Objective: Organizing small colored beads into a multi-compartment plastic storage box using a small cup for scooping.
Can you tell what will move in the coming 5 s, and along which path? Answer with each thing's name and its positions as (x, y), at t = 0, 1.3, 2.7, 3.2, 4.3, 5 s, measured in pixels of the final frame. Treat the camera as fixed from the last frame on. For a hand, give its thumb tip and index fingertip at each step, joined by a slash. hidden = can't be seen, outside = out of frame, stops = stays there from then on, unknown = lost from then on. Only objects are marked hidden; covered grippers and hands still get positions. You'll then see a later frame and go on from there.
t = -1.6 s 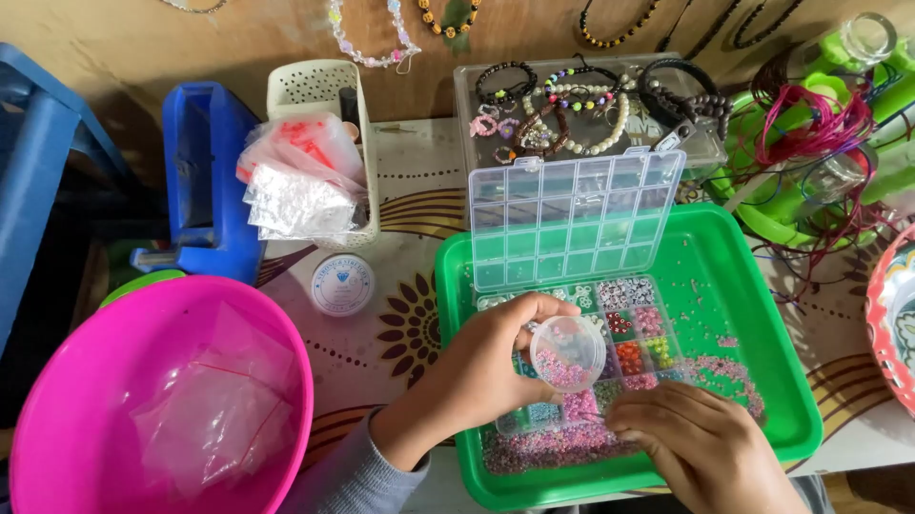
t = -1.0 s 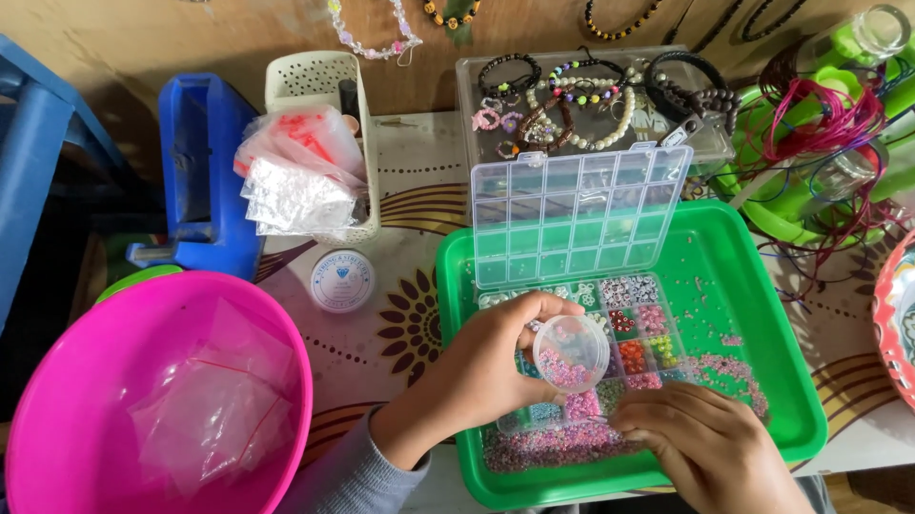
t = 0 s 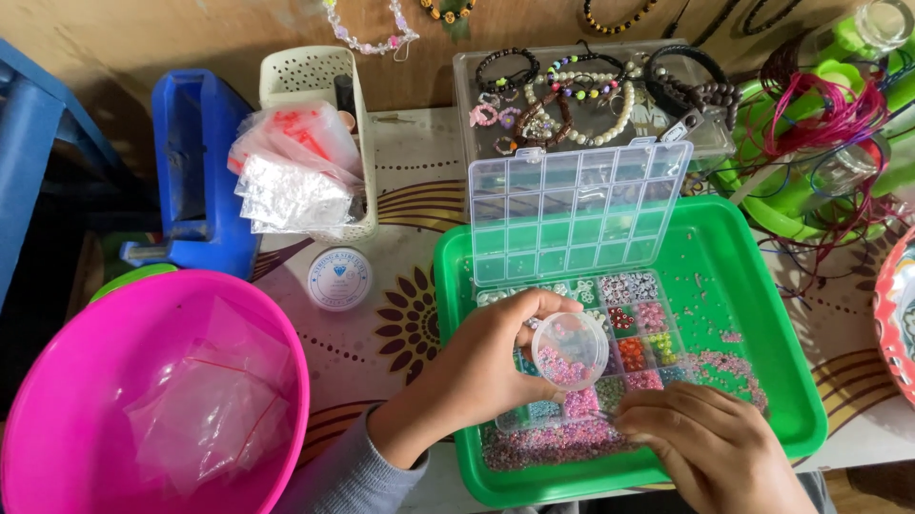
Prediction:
metal tweezers: hidden (616, 395) (584, 385) hidden hidden hidden
left hand: (566, 396)/(577, 311) (566, 407)/(590, 325) (563, 404)/(585, 324) (558, 403)/(584, 322) (563, 397)/(576, 314) (569, 391)/(571, 305)
right hand: (641, 436)/(623, 424) (663, 420)/(648, 417) (623, 410)/(605, 401) (627, 427)/(609, 420) (568, 464)/(554, 454) (604, 457)/(588, 443)

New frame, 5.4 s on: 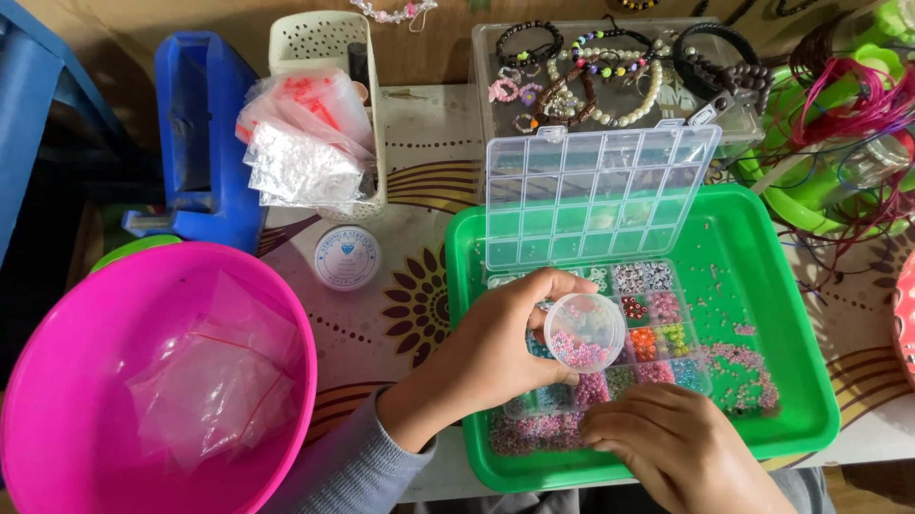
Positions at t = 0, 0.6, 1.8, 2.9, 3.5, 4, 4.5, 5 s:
small clear plastic cup of pink beads: (585, 333) (584, 332) (584, 333) (595, 364) (597, 360) (592, 347) (589, 339) (587, 339)
metal tweezers: hidden hidden hidden (636, 358) (622, 401) (617, 419) (605, 375) (601, 384)
left hand: (578, 381)/(592, 294) (578, 383)/(592, 293) (579, 382)/(593, 294) (581, 408)/(618, 326) (577, 404)/(614, 328) (578, 395)/(604, 311) (583, 385)/(602, 303) (585, 386)/(598, 303)
right hand: (605, 446)/(589, 434) (599, 450)/(585, 438) (594, 453)/(576, 442) (644, 366)/(661, 368) (625, 402)/(635, 413) (626, 416)/(630, 427) (622, 387)/(625, 393) (616, 391)/(615, 397)

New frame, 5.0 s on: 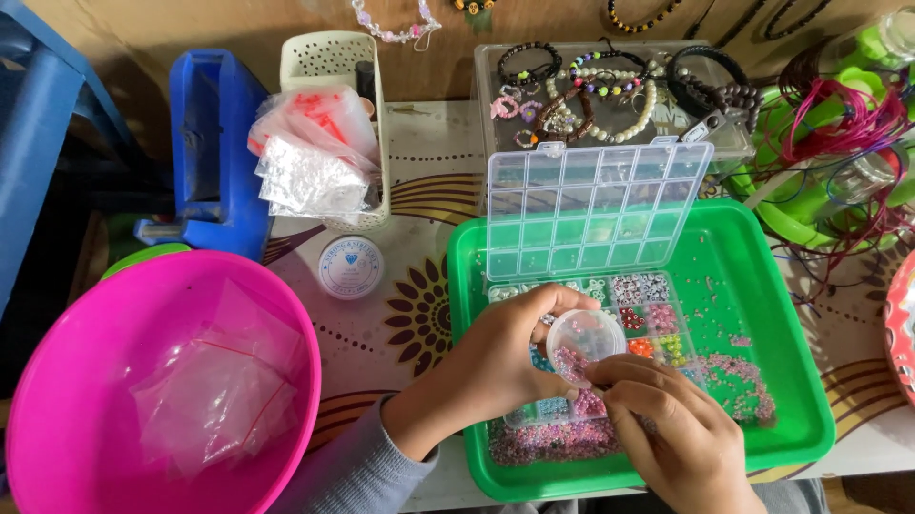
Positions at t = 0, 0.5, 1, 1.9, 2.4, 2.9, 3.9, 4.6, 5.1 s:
metal tweezers: (599, 391) (597, 396) (597, 388) (596, 373) (607, 379) (600, 380) (606, 387) (665, 400) (607, 394)
right hand: (613, 398)/(613, 404) (614, 405)/(613, 408) (634, 409)/(635, 418) (606, 385)/(610, 385) (619, 390)/(625, 397) (611, 390)/(614, 393) (620, 399)/(623, 403) (680, 404)/(677, 402) (620, 401)/(623, 405)

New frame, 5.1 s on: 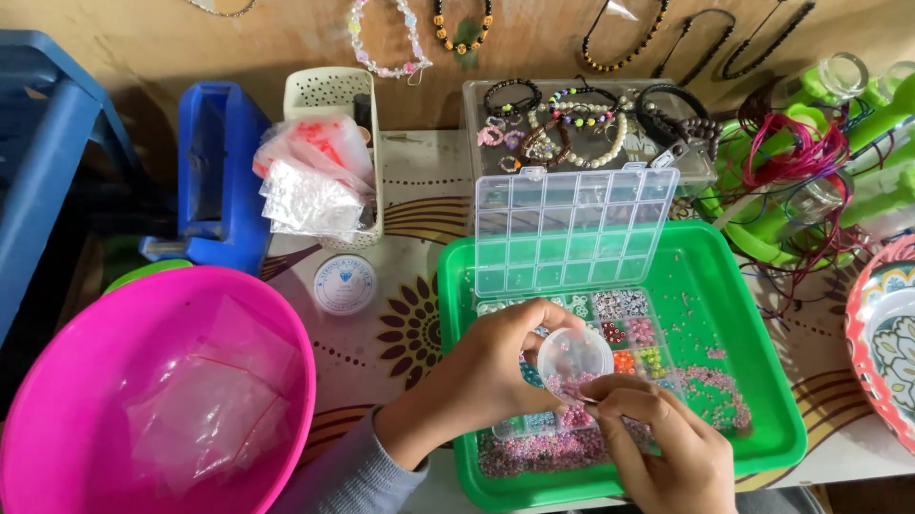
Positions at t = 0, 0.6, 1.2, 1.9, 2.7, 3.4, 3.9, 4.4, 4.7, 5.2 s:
metal tweezers: (588, 400) (591, 395) (579, 404) (580, 411) stops
right hand: (600, 406)/(603, 409) (608, 405)/(603, 409) (598, 413)/(594, 420) (597, 421)/(595, 426) (601, 422)/(601, 430) (601, 421)/(595, 425) stops

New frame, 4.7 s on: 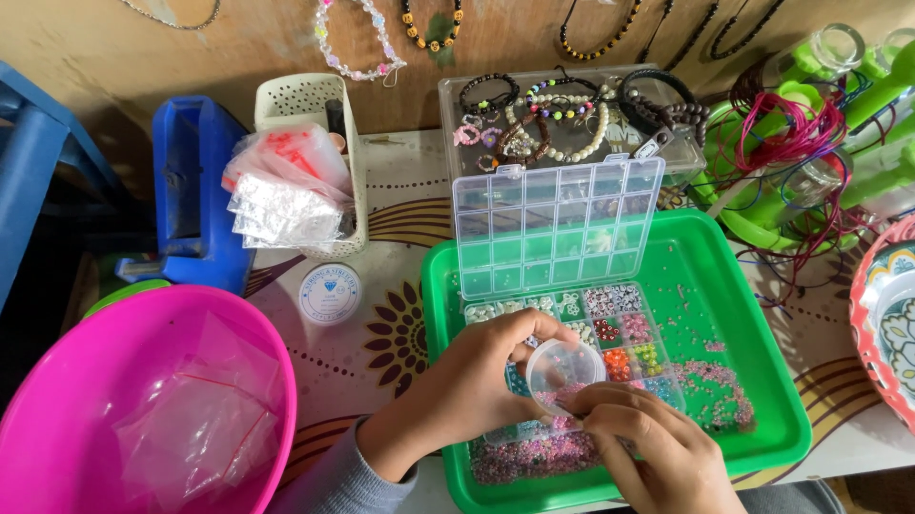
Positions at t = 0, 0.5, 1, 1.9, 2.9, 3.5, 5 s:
metal tweezers: (569, 417) (565, 418) (588, 432) (566, 410) (561, 412) (583, 412) (567, 406)
right hand: (592, 426)/(591, 434) (586, 428)/(585, 430) (599, 432)/(603, 446) (588, 423)/(581, 419) (578, 419)/(578, 426) (612, 409)/(615, 432) (586, 411)/(591, 418)

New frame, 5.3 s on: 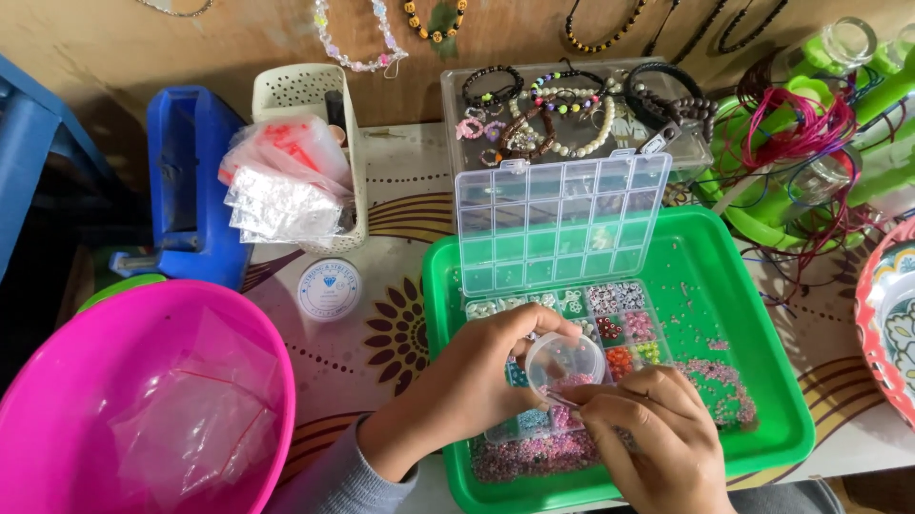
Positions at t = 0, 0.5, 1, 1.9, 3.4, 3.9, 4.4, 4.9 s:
metal tweezers: (566, 401) (578, 410) (612, 418) (609, 407) (590, 403) (583, 410) (587, 433) (568, 405)
left hand: (550, 401)/(574, 343) (556, 409)/(575, 338) (556, 400)/(564, 321) (555, 410)/(578, 340) (550, 410)/(577, 340) (548, 406)/(578, 346) (547, 406)/(573, 335) (552, 410)/(573, 337)
right hand: (587, 406)/(588, 412) (595, 418)/(601, 425) (632, 415)/(640, 429) (621, 410)/(628, 423) (607, 413)/(609, 413) (603, 414)/(605, 420) (603, 438)/(601, 441) (590, 414)/(592, 418)

